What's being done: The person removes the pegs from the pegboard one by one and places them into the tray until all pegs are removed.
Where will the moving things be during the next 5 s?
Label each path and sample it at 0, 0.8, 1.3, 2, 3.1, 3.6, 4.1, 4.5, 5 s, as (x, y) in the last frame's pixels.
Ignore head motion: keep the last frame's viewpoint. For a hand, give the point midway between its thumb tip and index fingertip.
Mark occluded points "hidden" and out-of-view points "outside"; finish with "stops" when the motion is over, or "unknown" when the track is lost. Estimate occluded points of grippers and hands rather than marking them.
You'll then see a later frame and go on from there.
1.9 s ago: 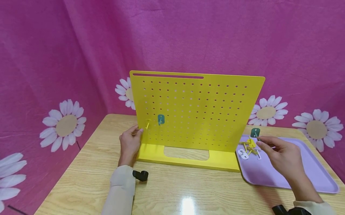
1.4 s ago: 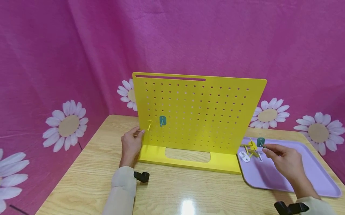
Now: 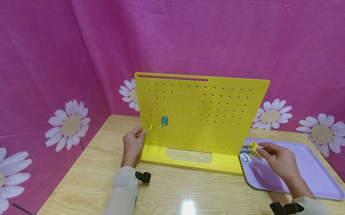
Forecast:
green peg hook: (164, 121) (164, 121) (164, 121) (164, 121) (165, 120) (168, 120) (185, 127) (205, 131) (235, 137)
right hand: (256, 145) (226, 135) (199, 128) (175, 127) (164, 125) (168, 126) (185, 133) (206, 138) (236, 143)

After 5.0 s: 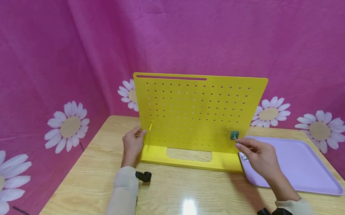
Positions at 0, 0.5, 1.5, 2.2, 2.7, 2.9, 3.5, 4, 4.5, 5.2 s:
green peg hook: (234, 136) (257, 141) (254, 156) (255, 158) stops
right hand: (235, 141) (256, 145) (253, 156) (230, 143) (198, 135) (187, 134) (163, 132) (153, 131) stops

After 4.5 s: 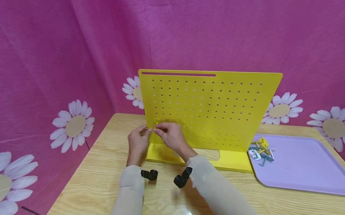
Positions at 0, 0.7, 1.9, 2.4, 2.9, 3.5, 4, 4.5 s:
yellow peg hook: (157, 122) (159, 121) (216, 128) (250, 135) (269, 140) (275, 152) (267, 154) (268, 155)
right hand: (157, 128) (159, 127) (218, 137) (252, 143) (271, 145) (276, 156) (269, 158) (272, 156)

